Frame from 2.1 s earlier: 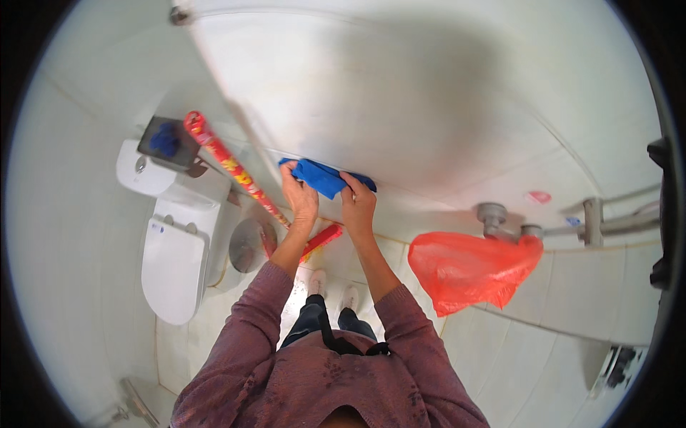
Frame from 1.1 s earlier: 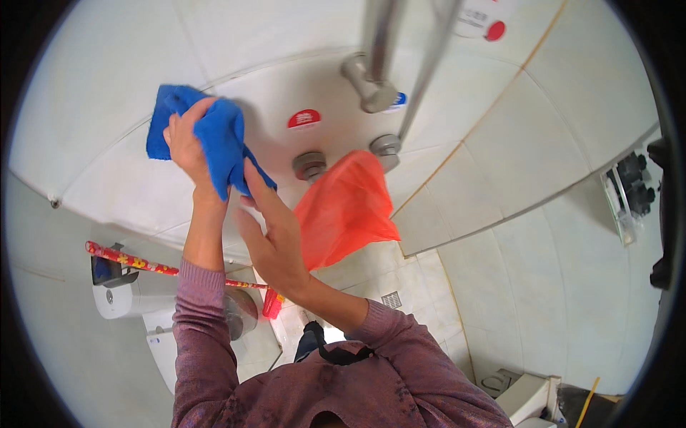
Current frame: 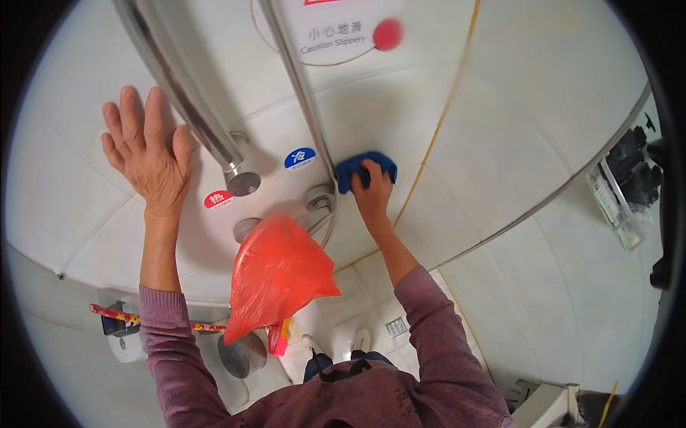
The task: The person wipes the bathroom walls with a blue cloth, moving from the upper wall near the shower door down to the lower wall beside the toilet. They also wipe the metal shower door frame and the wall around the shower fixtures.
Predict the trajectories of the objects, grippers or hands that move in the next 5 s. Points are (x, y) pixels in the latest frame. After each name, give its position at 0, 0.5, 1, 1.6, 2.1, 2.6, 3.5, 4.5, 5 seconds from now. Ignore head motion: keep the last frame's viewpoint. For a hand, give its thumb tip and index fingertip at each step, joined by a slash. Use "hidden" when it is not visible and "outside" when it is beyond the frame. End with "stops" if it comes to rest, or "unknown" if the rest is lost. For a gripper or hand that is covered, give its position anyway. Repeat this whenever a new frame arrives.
blue cloth: (366, 169) (458, 77) (367, 199) (175, 36) (196, 86) hidden hidden (76, 232) (145, 271)
left hand: (179, 122)/(158, 89) (176, 129)/(151, 94) (181, 127)/(154, 90) (159, 150)/(140, 115) (159, 155)/(137, 121) (161, 157)/(142, 123) (125, 174)/(102, 151) (136, 270)/(126, 266) (82, 271)/(78, 265)
right hand: (355, 167)/(362, 156) (438, 82)/(450, 68) (378, 189)/(383, 189) (165, 24)/outside (180, 66)/(203, 41) unknown

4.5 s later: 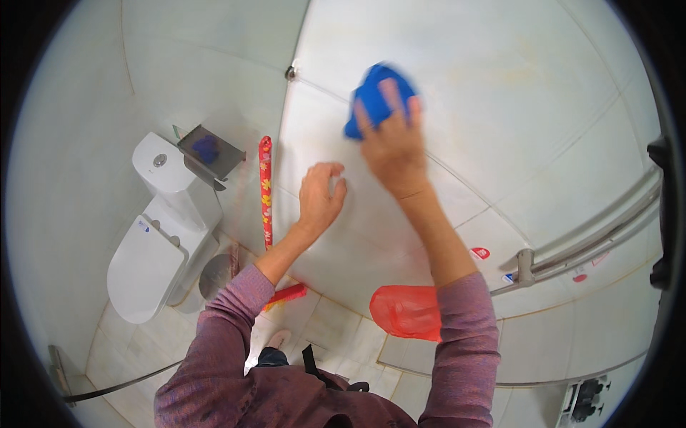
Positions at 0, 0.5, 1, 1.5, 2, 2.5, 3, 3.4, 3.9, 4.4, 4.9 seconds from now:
blue cloth: (382, 98) (331, 186) (307, 229) (346, 223) (341, 253) (386, 367) (552, 377) (485, 378) (517, 383) (490, 386) (461, 387)
left hand: (339, 181)/(339, 167) (312, 109)/(311, 96) (369, 94)/(360, 55) (367, 97)/(361, 62) unknown
right hand: (378, 128)/(371, 104) (388, 69)/(390, 36) (305, 241)/(309, 232) (363, 228)/(366, 220) (339, 259)/(348, 253) (392, 367)/(391, 366) (546, 378)/(552, 379) (494, 379)/(495, 379) (523, 385)/(526, 384) (510, 378)/(513, 378) (469, 387)/(468, 383)

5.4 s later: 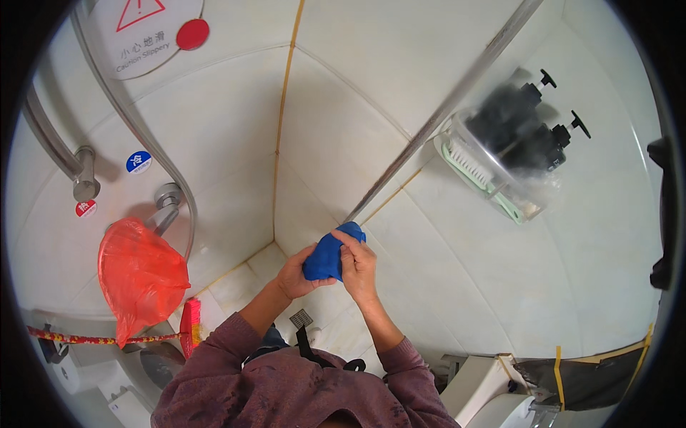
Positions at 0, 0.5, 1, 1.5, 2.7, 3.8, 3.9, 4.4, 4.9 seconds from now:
blue cloth: (331, 254) (376, 147) (450, 41) (308, 172) (311, 171) (280, 156) (301, 166) (289, 198) (316, 221)
left hand: (314, 242)/(333, 245) (383, 164)/(370, 121) (449, 44)/outside (311, 169)/(293, 149) (314, 172)/(299, 162) (284, 167)/(286, 160) (302, 178)/(302, 166) (287, 196)/(280, 190) (321, 215)/(311, 211)
right hand: (343, 246)/(339, 231) (393, 203)/(410, 182) (380, 193)/(410, 174) (386, 180)/(429, 169) (382, 175)/(428, 162) (382, 175)/(429, 164) (382, 176)/(430, 166) (390, 189)/(428, 175) (385, 185)/(425, 176)

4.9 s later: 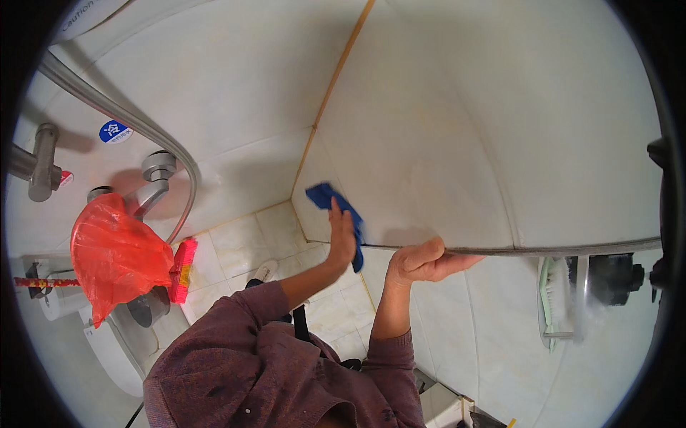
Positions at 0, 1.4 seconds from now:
blue cloth: (340, 214) (437, 255)
left hand: (347, 210)/(338, 199) (412, 261)/(435, 238)
right hand: (441, 239)/(491, 241) (440, 258)/(465, 243)

